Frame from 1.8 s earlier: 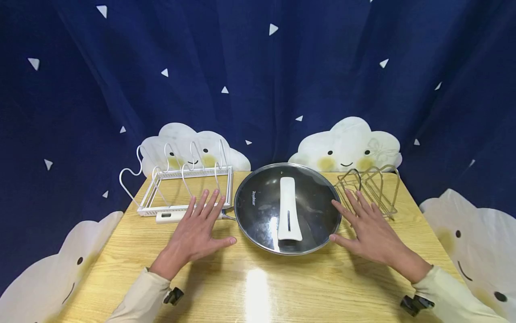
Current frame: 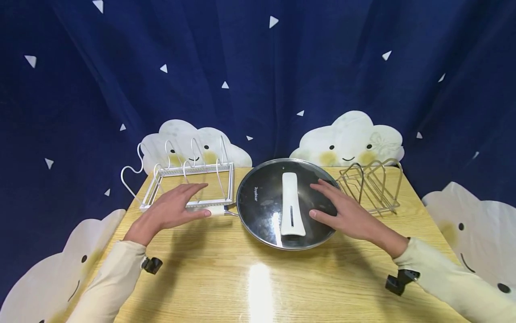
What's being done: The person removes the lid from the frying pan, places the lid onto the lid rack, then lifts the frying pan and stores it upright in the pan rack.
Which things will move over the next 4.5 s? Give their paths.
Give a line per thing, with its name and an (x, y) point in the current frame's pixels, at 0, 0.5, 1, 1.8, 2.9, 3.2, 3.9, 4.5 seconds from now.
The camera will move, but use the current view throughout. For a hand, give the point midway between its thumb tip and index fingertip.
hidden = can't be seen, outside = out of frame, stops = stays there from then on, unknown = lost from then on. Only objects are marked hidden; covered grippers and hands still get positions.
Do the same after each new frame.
left hand: (210, 198) (210, 204) (211, 209) stops
right hand: (313, 198) (308, 196) (304, 199) (294, 207) (285, 214) (285, 213) (286, 213) (290, 211)

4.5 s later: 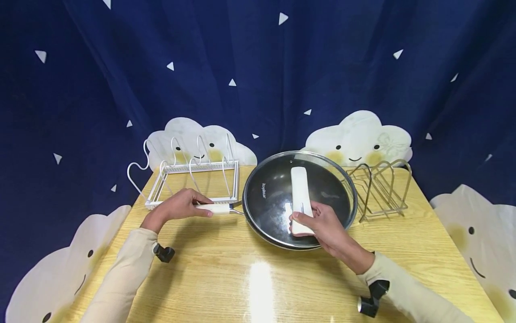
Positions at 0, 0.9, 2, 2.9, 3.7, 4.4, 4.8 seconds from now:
glass lid with white handle: (301, 198) (312, 186) (360, 163) (408, 143) (450, 131) (466, 132) (458, 141)
left hand: (216, 211) (221, 196) (266, 173) (306, 160) (344, 162) (356, 163) (361, 164)
right hand: (296, 211) (306, 206) (348, 188) (389, 173) (434, 162) (447, 168) (436, 174)

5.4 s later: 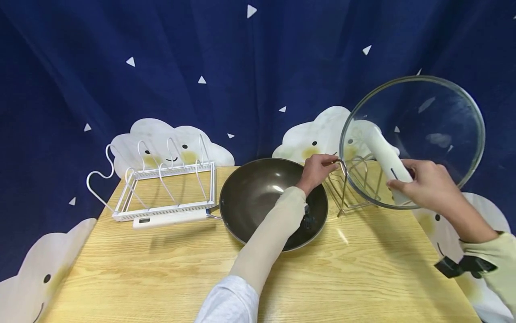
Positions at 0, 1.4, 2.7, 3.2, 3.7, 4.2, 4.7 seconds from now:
glass lid with white handle: (411, 143) (391, 149) (383, 150) (380, 150) (377, 151) (373, 152) (370, 153)
right hand: (392, 176) (377, 183) (373, 184) (373, 185) (370, 186) (368, 190) (365, 192)

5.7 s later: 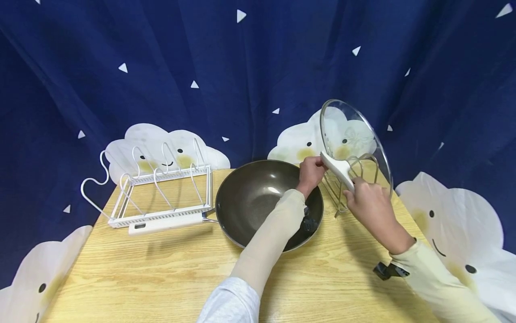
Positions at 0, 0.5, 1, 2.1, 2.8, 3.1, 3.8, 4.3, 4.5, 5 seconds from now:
left hand: (330, 165) (330, 165) (317, 160) (235, 178) (200, 199) (193, 205) (184, 216) stops
right hand: (351, 190) (350, 188) (348, 181) (317, 192) (314, 200) (316, 202) (319, 198) (320, 191) stops

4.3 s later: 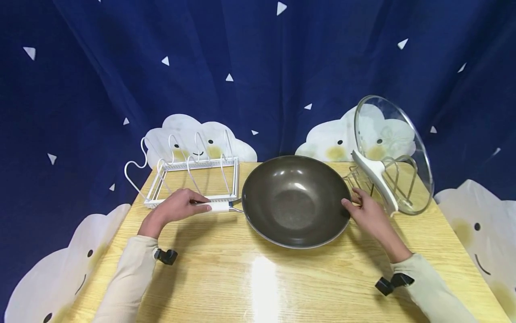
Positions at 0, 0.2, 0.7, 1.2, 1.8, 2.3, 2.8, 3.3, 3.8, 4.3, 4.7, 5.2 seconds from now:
dark frying pan with white handle: (297, 202) (296, 202) (297, 201) (296, 199) (292, 195) (291, 192) (291, 188) (290, 186) (289, 185) stops
left hand: (212, 206) (213, 206) (213, 207) (212, 209) (212, 212) (213, 213) (216, 215) (218, 219) (220, 224) (226, 229) (230, 232) (237, 237)
right hand: (350, 192) (349, 193) (349, 190) (347, 186) (342, 179) (339, 173) (336, 169) (333, 164) (330, 161) (327, 158) (324, 156) (321, 153)

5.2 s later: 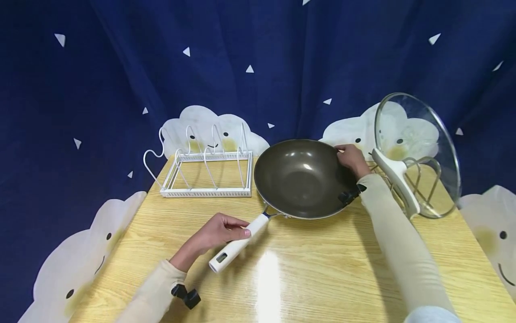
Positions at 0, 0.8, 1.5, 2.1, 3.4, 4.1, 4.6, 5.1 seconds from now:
left hand: (251, 230) (268, 237) (289, 242) (295, 246) (302, 262) (306, 271) stops
right hand: (338, 150) (331, 145) (327, 141) (327, 134) (314, 182) (313, 225) (301, 225) (292, 219)

